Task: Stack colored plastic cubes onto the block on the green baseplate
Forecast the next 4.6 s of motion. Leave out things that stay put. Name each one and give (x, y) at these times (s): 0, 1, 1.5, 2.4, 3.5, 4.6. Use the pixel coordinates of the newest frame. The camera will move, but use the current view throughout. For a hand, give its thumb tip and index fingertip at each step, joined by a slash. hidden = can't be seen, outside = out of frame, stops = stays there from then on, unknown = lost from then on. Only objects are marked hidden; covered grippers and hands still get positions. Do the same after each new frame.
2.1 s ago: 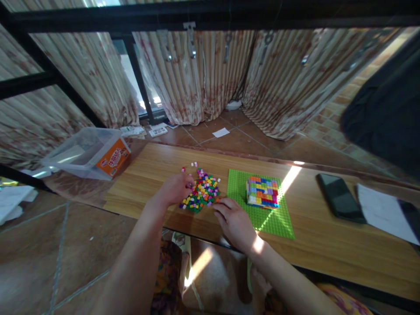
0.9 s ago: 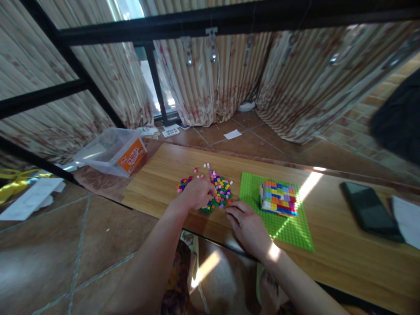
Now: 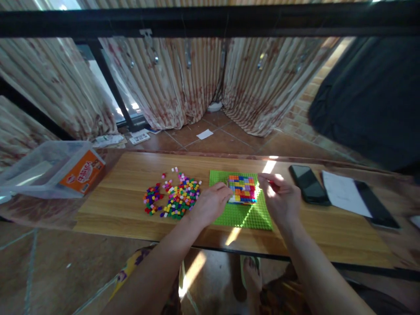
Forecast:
left hand: (232, 195)/(234, 199) (232, 195)/(232, 198) (211, 181)/(214, 182) (172, 166)/(174, 166) (184, 194)/(190, 195) (224, 200)/(229, 192)
right hand: (263, 179)/(257, 178) (237, 192)/(242, 178) (261, 178)/(262, 171) (205, 207)/(200, 206) (192, 211)/(190, 210) (240, 195)/(237, 196)

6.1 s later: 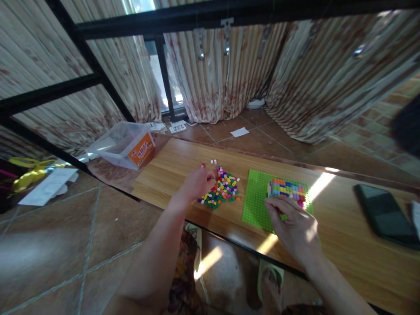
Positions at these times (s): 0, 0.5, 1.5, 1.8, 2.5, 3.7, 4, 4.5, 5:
left hand: (215, 181)/(215, 183) (208, 187)/(211, 187) (227, 191)/(229, 193) (250, 205)/(252, 210) (272, 212)/(274, 206) (270, 199)/(273, 205) (268, 198)/(271, 205) (228, 183)/(232, 184) (222, 193)/(228, 195)
right hand: (270, 206)/(265, 203) (265, 205)/(260, 204) (255, 208)/(250, 203) (251, 208)/(247, 202) (277, 209)/(270, 206) (280, 205)/(273, 203) (280, 206)/(273, 202) (295, 202)/(290, 198) (286, 201)/(282, 198)

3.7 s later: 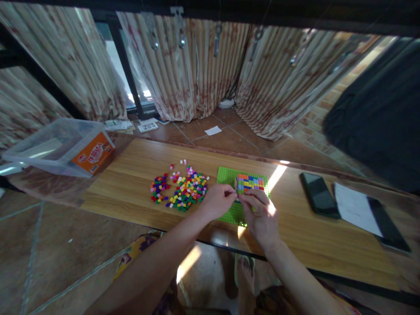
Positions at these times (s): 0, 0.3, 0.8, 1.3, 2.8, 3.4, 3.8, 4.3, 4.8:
left hand: (235, 195)/(238, 201) (234, 195)/(236, 201) (197, 184)/(201, 185) (192, 194)/(198, 196) (195, 198)/(201, 199) (212, 194)/(215, 196) (232, 202)/(234, 204) (231, 195)/(233, 197) (235, 193)/(238, 194)
right hand: (243, 200)/(239, 199) (243, 201)/(238, 198) (255, 196)/(251, 193) (248, 196)/(244, 194) (242, 199)/(237, 198) (232, 206)/(226, 202) (233, 207)/(229, 203) (253, 197)/(249, 196) (247, 198)/(245, 198)

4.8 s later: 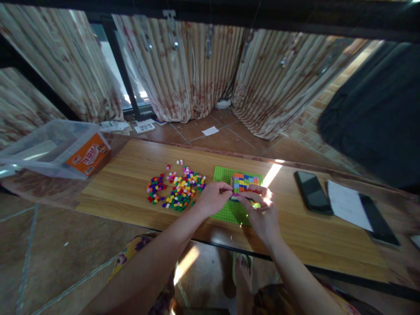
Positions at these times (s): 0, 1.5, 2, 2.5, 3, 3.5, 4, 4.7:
green studded baseplate: (241, 197) (242, 197) (235, 200) (235, 205) (239, 201) stops
multicolored block of plastic cubes: (246, 186) (246, 187) (242, 193) (241, 198) (244, 196) stops
small pink plastic cube: hidden hidden (207, 170) (207, 170) (209, 169) hidden hidden (235, 185)
left hand: (231, 193)/(234, 193) (234, 198)/(234, 189) (224, 188)/(229, 185) (224, 190)/(230, 189) (209, 174)/(213, 168) (206, 171)/(210, 174) (219, 180)/(224, 178) (232, 188)/(234, 182)
right hand: (242, 197)/(240, 197) (255, 182)/(253, 176) (256, 184)/(254, 196) (251, 193)/(251, 198) (253, 190)/(253, 191) (254, 188)/(254, 190) (257, 186)/(254, 188) (258, 187)/(255, 187)

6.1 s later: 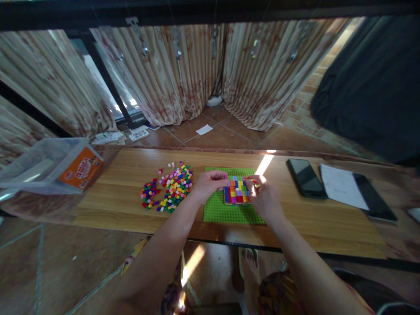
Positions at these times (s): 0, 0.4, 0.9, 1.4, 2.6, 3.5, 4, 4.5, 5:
left hand: (231, 183)/(229, 178) (230, 174)/(228, 179) (228, 177)/(229, 179) (228, 181)/(229, 179) (190, 187)/(192, 187) (218, 186)/(220, 187) (223, 186)/(223, 183) (229, 184)/(222, 181) (205, 174)/(205, 176)

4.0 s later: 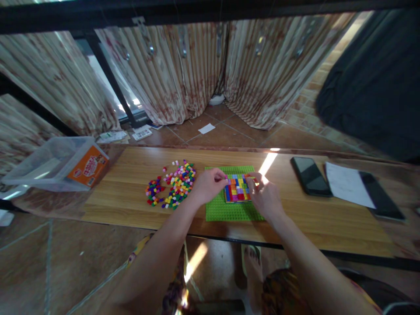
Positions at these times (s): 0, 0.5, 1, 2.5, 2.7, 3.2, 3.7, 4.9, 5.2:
left hand: (227, 183)/(226, 180) (232, 182)/(225, 179) (208, 171)/(209, 173) (150, 246)/(158, 236) (149, 261)/(159, 255) (153, 265)/(161, 256) (178, 213)/(182, 205) (229, 191)/(231, 195) (234, 190)/(231, 194)
right hand: (249, 178)/(247, 177) (249, 179)/(247, 178) (251, 179)/(250, 175) (264, 217)/(259, 207) (264, 217)/(259, 208) (265, 218)/(260, 207) (258, 193)/(259, 186) (262, 201)/(262, 192) (261, 200)/(263, 192)

